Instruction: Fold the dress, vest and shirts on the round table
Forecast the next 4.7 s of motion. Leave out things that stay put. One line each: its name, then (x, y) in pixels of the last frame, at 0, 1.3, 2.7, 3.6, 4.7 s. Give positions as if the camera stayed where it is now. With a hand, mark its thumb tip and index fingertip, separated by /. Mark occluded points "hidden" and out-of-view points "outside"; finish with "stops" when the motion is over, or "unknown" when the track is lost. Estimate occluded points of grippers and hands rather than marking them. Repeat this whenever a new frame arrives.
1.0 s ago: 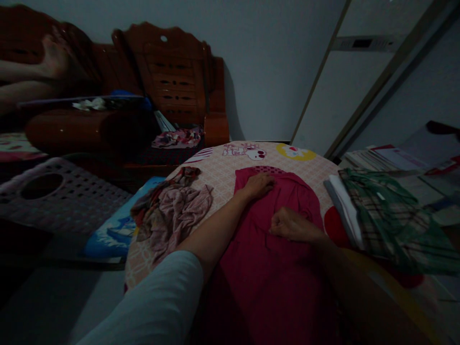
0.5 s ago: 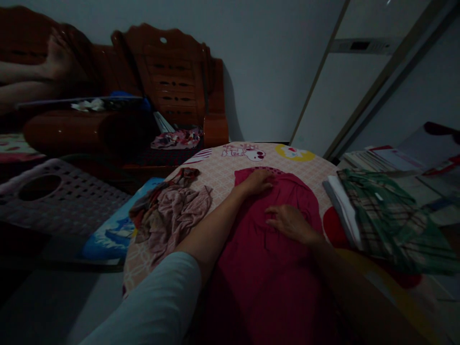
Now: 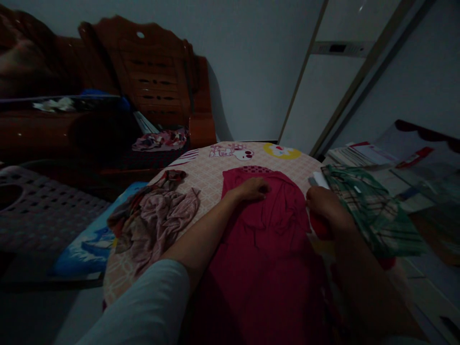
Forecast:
left hand: (263, 197)/(269, 192) (263, 179)/(260, 183) (262, 187)/(260, 187) (253, 184)/(257, 178) (254, 183)/(256, 180)
right hand: (309, 200)/(308, 200) (294, 186)/(291, 182) (291, 172)/(287, 171) (290, 177)/(291, 178) (266, 224)/(273, 233)

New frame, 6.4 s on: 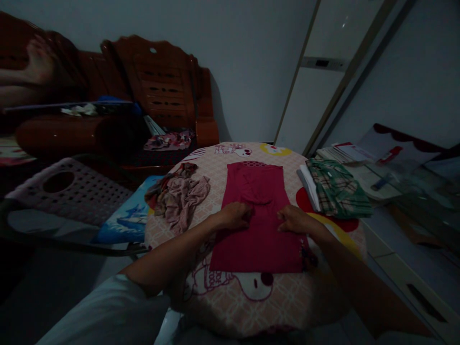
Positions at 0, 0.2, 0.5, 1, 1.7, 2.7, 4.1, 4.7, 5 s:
magenta shirt: (259, 218) (259, 218) (259, 212) (259, 196) (257, 193) stops
left hand: (246, 225)/(246, 220) (247, 224)/(248, 220) (248, 204)/(247, 203) (246, 162)/(248, 161) (246, 161)/(245, 159) (244, 175)/(243, 168) (227, 196)/(224, 196) (231, 195)/(224, 199) (232, 205)/(228, 198)
right hand: (280, 228)/(281, 223) (282, 229)/(281, 222) (282, 210)/(287, 213) (276, 166)/(276, 165) (271, 162)/(270, 164) (271, 176)/(274, 169) (291, 201)/(287, 200) (291, 198)/(292, 201) (290, 208)/(288, 200)

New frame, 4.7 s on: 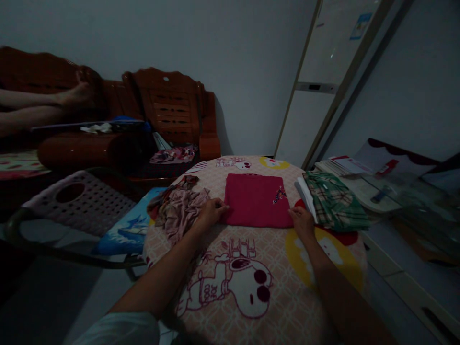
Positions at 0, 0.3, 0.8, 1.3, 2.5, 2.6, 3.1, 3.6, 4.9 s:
magenta shirt: (256, 201) (256, 201) (256, 202) (255, 201) (256, 206) (257, 205) (257, 208) (257, 210) (260, 212)
left hand: (230, 206)/(223, 210) (230, 216)/(227, 209) (223, 221)/(224, 208) (234, 191)/(237, 188) (235, 180)/(237, 178) (235, 177)/(238, 176) (230, 203)/(237, 203) (231, 216)/(237, 216) (256, 214)/(262, 204)
right hand: (289, 209)/(290, 213) (287, 219)/(286, 212) (290, 219)/(290, 217) (281, 203)/(278, 203) unknown

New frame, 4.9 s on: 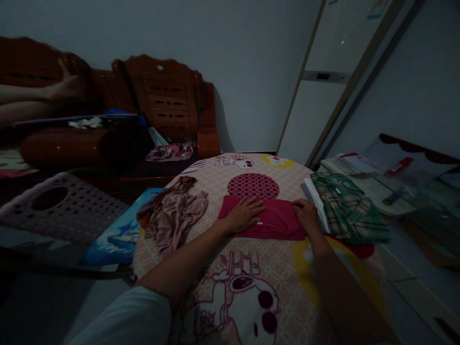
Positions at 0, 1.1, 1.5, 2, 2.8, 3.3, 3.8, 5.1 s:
magenta shirt: (264, 218) (264, 218) (263, 218) (263, 218) (262, 217) (257, 217) (257, 218) (340, 204)
left hand: (260, 220)/(266, 209) (260, 221)/(266, 209) (260, 221)/(267, 209) (262, 223)/(267, 208) (256, 219)/(260, 203) (233, 198)/(236, 195) (232, 203)/(233, 199) (288, 194)/(293, 180)
right hand: (294, 206)/(291, 204) (292, 202)/(288, 196) (276, 208)/(272, 201) (277, 208)/(272, 201) (277, 208)/(273, 201) (264, 198)/(264, 203) (257, 204)/(268, 206) (361, 195)/(368, 198)

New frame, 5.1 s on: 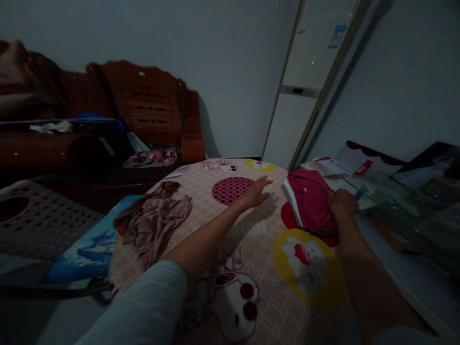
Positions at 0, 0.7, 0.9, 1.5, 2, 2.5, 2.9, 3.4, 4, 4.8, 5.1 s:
pale pink floral garment: (155, 218) (155, 218) (146, 214) (177, 218) (216, 215) (217, 216) (213, 216) (223, 216) (225, 207) (266, 210) (250, 184)
left hand: (268, 194)/(272, 181) (193, 202)/(195, 195) (184, 211)/(182, 204) (245, 204)/(246, 201) (191, 201)/(196, 192) (208, 197)/(212, 191) (208, 200)/(210, 198) (224, 220)/(228, 207) (236, 200)/(238, 195) (252, 223)/(261, 208) (234, 196)/(237, 183)
right hand: (329, 192)/(335, 194) (251, 209)/(250, 204) (252, 209)/(250, 204) (244, 208)/(243, 207) (277, 196)/(279, 195) unknown

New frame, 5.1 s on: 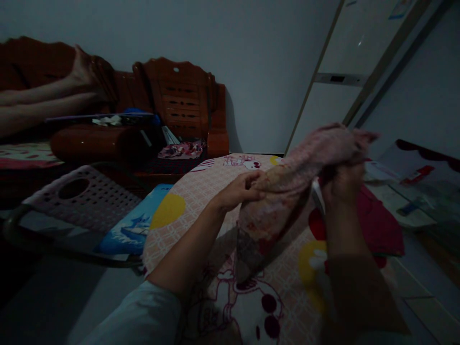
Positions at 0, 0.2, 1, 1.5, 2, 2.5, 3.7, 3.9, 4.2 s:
pale pink floral garment: (287, 188) (246, 189) (244, 191) (243, 197) stops
left hand: (262, 197)/(265, 182) (228, 181)/(227, 180) (222, 185)/(220, 184) (219, 193)/(216, 191) (222, 197)/(219, 196) (210, 200)/(207, 194) (195, 194)/(191, 192) (191, 193)/(189, 191) (195, 191)/(189, 189)
right hand: (331, 152)/(340, 135) (285, 166)/(288, 153) (278, 197)/(279, 199) (285, 208)/(285, 202) (270, 216)/(272, 215) (298, 211)/(297, 210) (309, 218)/(306, 221) stops

